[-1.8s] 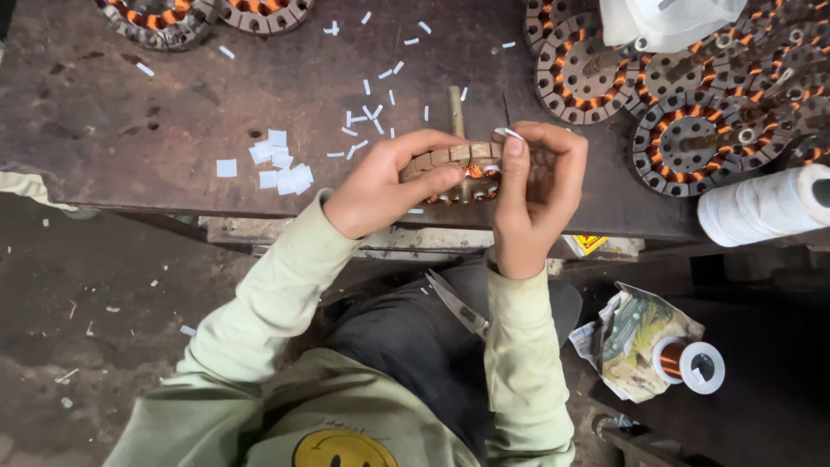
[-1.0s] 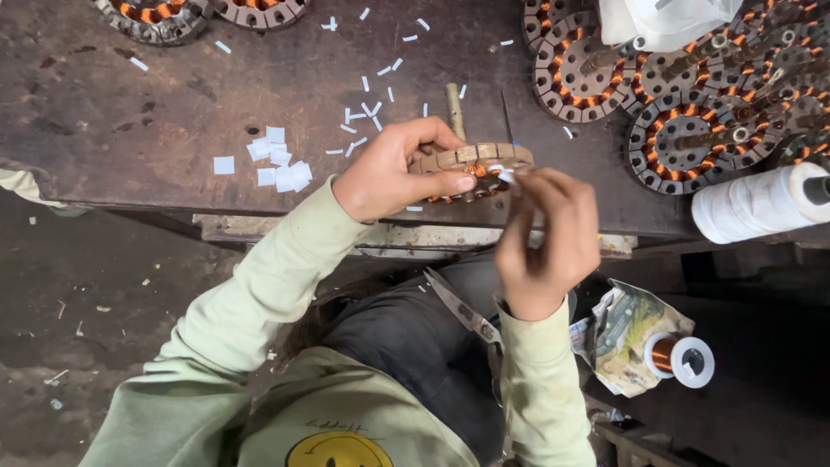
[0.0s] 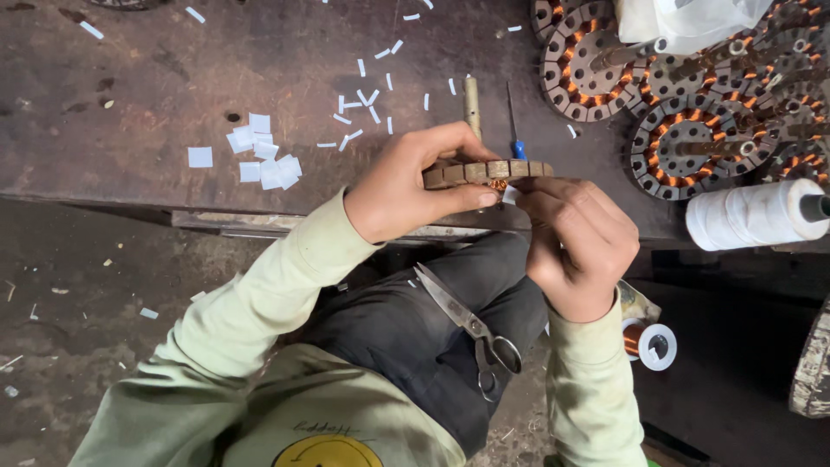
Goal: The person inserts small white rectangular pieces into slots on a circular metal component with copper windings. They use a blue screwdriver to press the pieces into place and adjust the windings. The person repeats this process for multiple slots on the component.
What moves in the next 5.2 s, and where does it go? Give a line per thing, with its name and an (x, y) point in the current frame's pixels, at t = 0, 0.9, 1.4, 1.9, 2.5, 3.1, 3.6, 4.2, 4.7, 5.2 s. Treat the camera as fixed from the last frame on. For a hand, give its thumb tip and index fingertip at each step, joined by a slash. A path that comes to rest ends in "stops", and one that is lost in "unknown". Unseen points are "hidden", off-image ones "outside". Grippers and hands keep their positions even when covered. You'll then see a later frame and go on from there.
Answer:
round metal stator with copper windings and shaft: (488, 174) (500, 149) (490, 159) (489, 205) (492, 178) (491, 170) (502, 172) (502, 179) (502, 189) (508, 199)
blue-handled screwdriver: (517, 143) (517, 143) (517, 143) (517, 143) (517, 143) (700, 172) (585, 176) (584, 181) (580, 182) (582, 213)
small white paper piece: (510, 195) (512, 158) (502, 169) (498, 201) (503, 168) hidden hidden hidden hidden hidden
left hand: (490, 203)/(489, 169) (501, 168)/(504, 136) (501, 185)/(484, 141) (484, 230)/(485, 185) (491, 195)/(476, 155) (499, 196)/(484, 151) (513, 198)/(497, 165) (513, 204)/(494, 169) (521, 216)/(504, 176) (523, 224)/(511, 184)
right hand: (538, 211)/(527, 195) (520, 203)/(516, 168) (545, 169)/(565, 150) (485, 225)/(524, 193) (561, 163)/(556, 144) (736, 213)/(751, 213) (654, 164)/(689, 172) (632, 180)/(681, 152) (629, 170)/(676, 153) (626, 198)/(664, 203)

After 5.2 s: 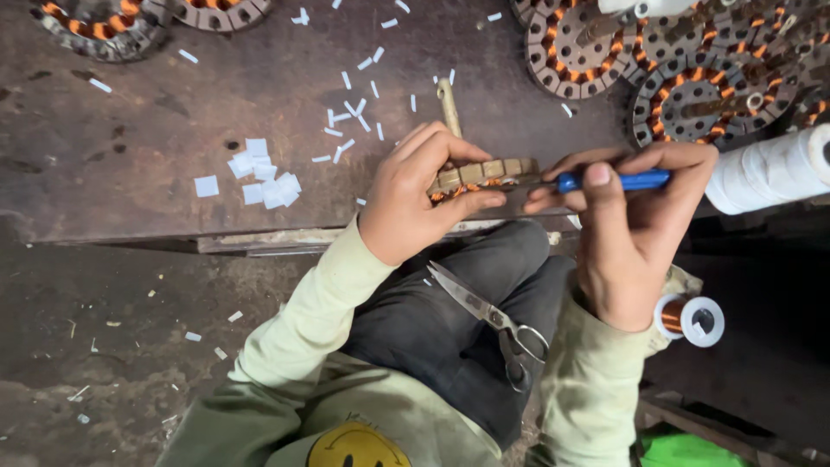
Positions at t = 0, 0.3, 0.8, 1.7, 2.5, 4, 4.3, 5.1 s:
round metal stator with copper windings and shaft: (477, 178) (483, 170) (481, 180) (490, 203) (492, 200) (486, 177) (487, 159) (477, 147)
blue-handled screwdriver: (562, 183) (551, 165) (559, 192) (570, 232) (629, 213) (600, 154) (551, 148) (563, 127)
small white paper piece: (206, 185) (206, 185) (206, 185) (206, 185) (206, 185) (206, 185) (206, 185) (374, 190)
left hand: (498, 202)/(478, 162) (500, 194)/(478, 157) (491, 204)/(466, 173) (507, 230)/(482, 190) (508, 225)/(481, 188) (500, 197)/(468, 169) (502, 160)/(468, 140) (494, 139)/(464, 121)
right hand: (592, 158)/(634, 158) (562, 146)/(619, 126) (397, 246)/(382, 193) (613, 245)/(640, 237) (697, 227)/(716, 192) (603, 163)/(625, 164) (554, 164)/(550, 143) (255, 203)/(228, 183)

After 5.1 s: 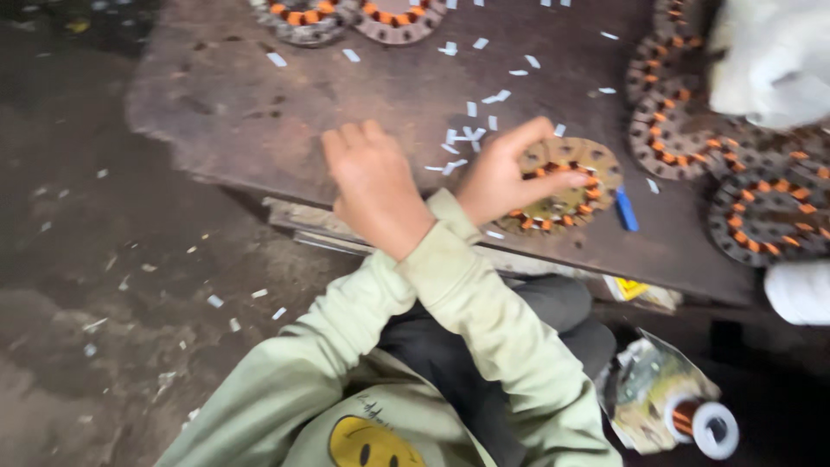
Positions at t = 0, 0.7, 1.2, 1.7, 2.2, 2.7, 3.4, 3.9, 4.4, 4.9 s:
round metal stator with copper windings and shaft: (560, 184) (584, 220) (589, 222) (597, 224) (594, 229) (585, 276) (594, 222) (602, 228) stops
blue-handled screwdriver: (620, 192) (620, 192) (620, 192) (620, 192) (620, 192) (620, 192) (630, 191) (813, 308) (750, 240) (755, 248)
small white paper piece: (501, 203) (627, 239) (624, 239) (629, 227) (612, 236) (612, 267) (608, 227) hidden hidden hidden
left hand: (579, 181)/(553, 158) (578, 230)/(581, 207) (578, 240)/(588, 210) (588, 241)/(595, 212) (600, 258)/(588, 212) (578, 298)/(589, 261) (597, 241)/(578, 201) (602, 245)/(589, 206) stops
right hand: (345, 180)/(332, 155) (625, 258)/(636, 253) (628, 262)/(631, 259) (629, 265)/(623, 233) (633, 249)/(690, 219) (583, 300)/(618, 272) (632, 228)/(662, 210) outside outside outside

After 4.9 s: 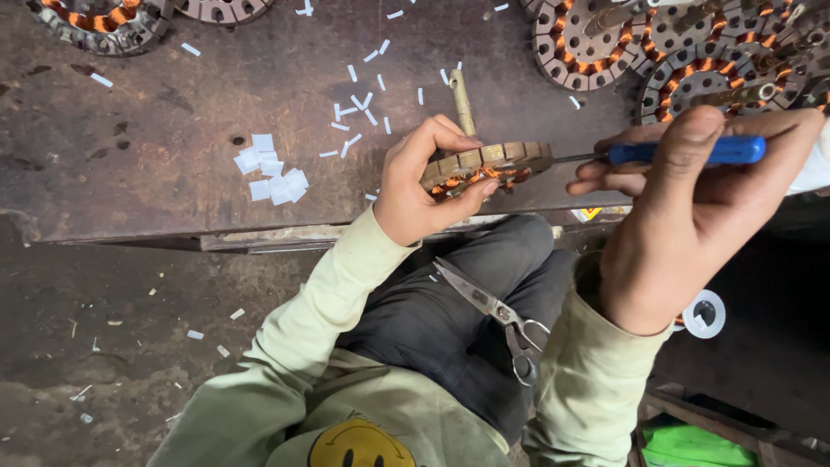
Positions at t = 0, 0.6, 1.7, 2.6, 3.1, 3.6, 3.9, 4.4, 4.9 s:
round metal stator with copper windings and shaft: (485, 167) (486, 167) (489, 170) (491, 171) (490, 170) (490, 170) (490, 171) (508, 168) (496, 171)
blue-handled screwdriver: (613, 154) (591, 146) (635, 127) (613, 156) (621, 156) (440, 171) (602, 135) (394, 186) (650, 176)
left hand: (490, 186)/(466, 149) (489, 184)/(466, 150) (495, 188)/(470, 153) (495, 188)/(469, 153) (494, 189)/(468, 155) (481, 167)/(477, 138) (503, 188)/(470, 156) (483, 189)/(464, 137) (504, 188)/(469, 155)
right hand: (691, 143)/(704, 148) (637, 88)/(669, 141) (742, 83)/(703, 106) (706, 115)/(663, 146) (718, 107)/(681, 141) (427, 167)/(461, 142) (574, 98)/(609, 130) (395, 164)/(436, 175) (618, 153)/(614, 140)

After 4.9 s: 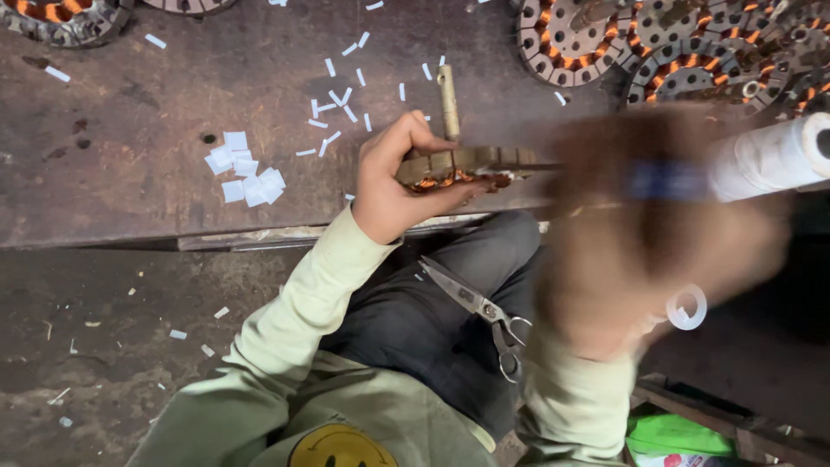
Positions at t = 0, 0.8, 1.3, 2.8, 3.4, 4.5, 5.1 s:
round metal stator with copper windings and shaft: (466, 167) (470, 166) (473, 166) (491, 161) (484, 152) stops
blue-handled screwdriver: (610, 175) (562, 144) (549, 144) (532, 110) stops
small white paper piece: hidden hidden hidden hidden hidden (517, 173) (500, 165)
left hand: (474, 184)/(437, 150) (485, 190)/(469, 151) (487, 188)/(475, 147) (493, 183)/(475, 144) (486, 171)/(471, 135) stops
right hand: (574, 151)/(571, 137) (538, 102)/(572, 141) (507, 101)/(546, 142) (546, 149)/(542, 121) (246, 188)/(228, 172) (531, 184)/(532, 174) (530, 178)/(523, 166)

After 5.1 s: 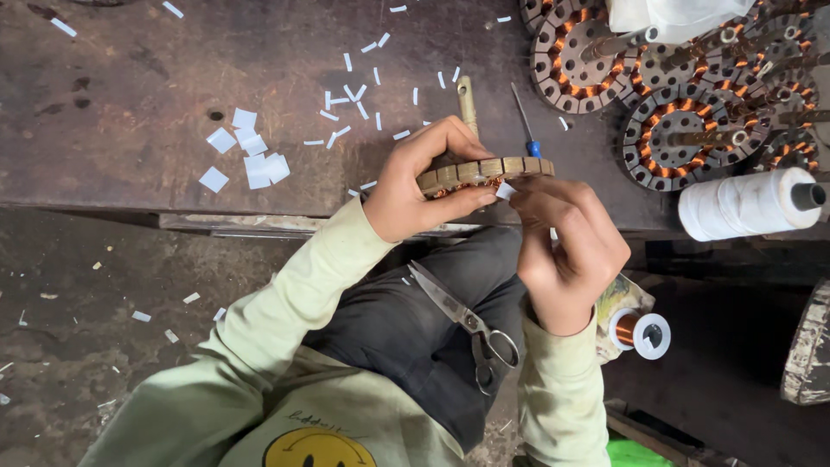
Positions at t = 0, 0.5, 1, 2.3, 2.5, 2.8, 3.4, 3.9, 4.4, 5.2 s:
round metal stator with copper windings and shaft: (485, 176) (491, 178) (494, 191) (481, 235) (480, 236) (479, 233) (484, 248) (479, 216) (472, 177) (475, 154)
small white paper piece: (504, 191) (505, 196) (506, 201) (496, 231) (493, 231) (490, 229) (493, 242) (488, 212) (483, 183) (485, 157)
left hand: (488, 199)/(478, 163) (492, 203)/(484, 162) (499, 223)/(486, 174) (482, 261)/(481, 218) (482, 266)/(479, 216) (482, 264)/(482, 213) (482, 282)/(485, 223) (484, 245)/(482, 192) (481, 205)/(474, 157) (475, 166)/(474, 133)
right hand: (532, 206)/(527, 195) (516, 224)/(503, 198) (534, 209)/(545, 179) (482, 268)/(523, 224) (478, 269)/(521, 226) (470, 268)/(518, 218) (475, 282)/(521, 233) (454, 256)/(522, 198) (453, 212)/(512, 162) (500, 175)/(508, 158)

